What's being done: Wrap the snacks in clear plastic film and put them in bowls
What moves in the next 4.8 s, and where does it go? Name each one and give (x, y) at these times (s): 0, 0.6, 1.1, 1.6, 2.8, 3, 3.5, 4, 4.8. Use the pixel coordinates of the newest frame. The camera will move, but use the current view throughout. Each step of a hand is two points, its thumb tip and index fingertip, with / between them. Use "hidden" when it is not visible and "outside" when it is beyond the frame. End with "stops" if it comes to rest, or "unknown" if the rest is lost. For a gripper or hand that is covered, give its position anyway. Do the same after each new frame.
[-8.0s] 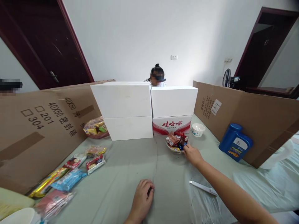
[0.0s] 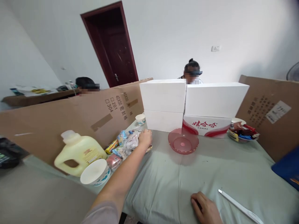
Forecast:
white paper bowl with teal pattern: (95, 173) (95, 173) (83, 172) (205, 165) (224, 152) stops
white utility knife: (240, 207) (243, 209) (245, 211) (245, 211) (200, 184) (226, 193) (236, 198) stops
golden yellow snack packet: (148, 147) (182, 176) (181, 173) (181, 173) (188, 181) (188, 179) (186, 182) (183, 184) (180, 186)
clear plastic film sheet: hidden (182, 176) (181, 172) (181, 172) (187, 178) (189, 177) (186, 180) (178, 180) (180, 190)
left hand: (150, 135)/(151, 133) (173, 187)/(175, 173) (89, 181)/(90, 179) (194, 180)/(201, 174) (178, 184)/(180, 172) (182, 184)/(182, 171) (167, 172)/(168, 175) (178, 191)/(180, 189) (180, 203)/(182, 209)

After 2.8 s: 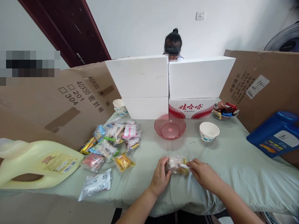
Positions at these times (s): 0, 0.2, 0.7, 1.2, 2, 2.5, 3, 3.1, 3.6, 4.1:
white utility knife: (188, 167) (211, 169) (222, 180) stops
golden yellow snack packet: (177, 165) (177, 164) (175, 166) (172, 169) (170, 170) (168, 144) (169, 127) stops
clear plastic film sheet: (176, 164) (177, 162) (174, 166) (166, 168) (168, 177) (165, 173) (166, 177) (170, 179) (177, 184) (172, 181)
left hand: (168, 169)/(168, 159) (171, 169)/(170, 158) (155, 162)/(156, 163) (167, 178)/(169, 175) (170, 189)/(172, 192) (170, 199)/(174, 199) (170, 205)/(167, 202) (170, 206)/(167, 202) (175, 175)/(177, 160) (157, 170)/(160, 165)
right hand: (193, 168)/(187, 167) (212, 170)/(208, 167) (196, 164)/(193, 161) (185, 177)/(179, 176) (182, 170)/(178, 165) (173, 148)/(168, 137) (178, 199)/(178, 187) (184, 187)/(183, 184) (178, 181)/(181, 185) (187, 175)/(184, 162)

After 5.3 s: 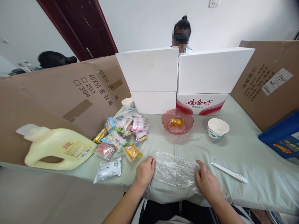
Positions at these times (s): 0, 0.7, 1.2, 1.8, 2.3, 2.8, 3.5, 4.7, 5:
clear plastic film sheet: (175, 173) (186, 176) (178, 177) (182, 171) (181, 169) (184, 170) (192, 187) (184, 172) (185, 175)
left hand: (153, 160)/(153, 161) (190, 190)/(190, 167) (162, 184)/(163, 163) (158, 165)/(160, 166) (161, 157)/(161, 155) (190, 187)/(189, 165) (191, 187)/(192, 180) (179, 191)/(188, 184) (179, 168)/(184, 168)
right hand: (199, 170)/(197, 162) (207, 160)/(205, 155) (195, 192)/(196, 171) (208, 181)/(205, 179) (204, 171)/(204, 172) (187, 177)/(188, 163) (219, 212)/(209, 208) (184, 159)/(182, 155) (184, 159)/(182, 156)

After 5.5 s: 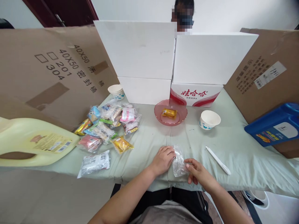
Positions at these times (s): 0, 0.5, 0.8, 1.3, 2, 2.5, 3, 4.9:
left hand: (174, 157)/(177, 157) (175, 158)/(179, 155) (174, 158)/(179, 155) (178, 167)/(181, 155) (173, 163)/(177, 147) (177, 167)/(176, 166) (175, 164)/(178, 160) (140, 158)/(147, 149)
right hand: (186, 164)/(184, 162) (190, 175)/(185, 171) (187, 182)/(179, 170) (185, 181)/(176, 180) (177, 153)/(175, 152) (179, 149)/(179, 151) (169, 175)/(174, 153) (211, 122)/(212, 121)

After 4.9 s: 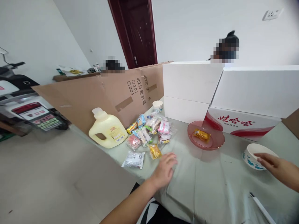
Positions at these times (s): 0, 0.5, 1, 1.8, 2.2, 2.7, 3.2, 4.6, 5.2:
white utility knife: (263, 208) (265, 202) (272, 208) (225, 190) outside stops
golden yellow snack packet: (155, 151) (168, 159) (204, 182) (202, 180) (203, 182) (198, 180) (197, 179) (202, 146) (201, 139)
clear plastic film sheet: (155, 151) (168, 159) (203, 182) (202, 178) (204, 182) (205, 184) (199, 179) (192, 180) (198, 190)
left hand: (169, 169)/(178, 163) (163, 161)/(169, 153) (199, 167)/(194, 169) (193, 182)/(196, 176) (197, 182)/(201, 179) (174, 166)/(173, 166) (190, 168)/(193, 163) (202, 150)/(206, 143) (210, 212)/(210, 207)
right hand: (259, 160)/(261, 160) (256, 215)/(253, 204) (261, 217)/(261, 205) (233, 200)/(223, 189) (220, 201)/(226, 181) (249, 203)/(248, 202) (210, 187)/(206, 177) (209, 183)/(208, 171) (202, 187)/(199, 170)

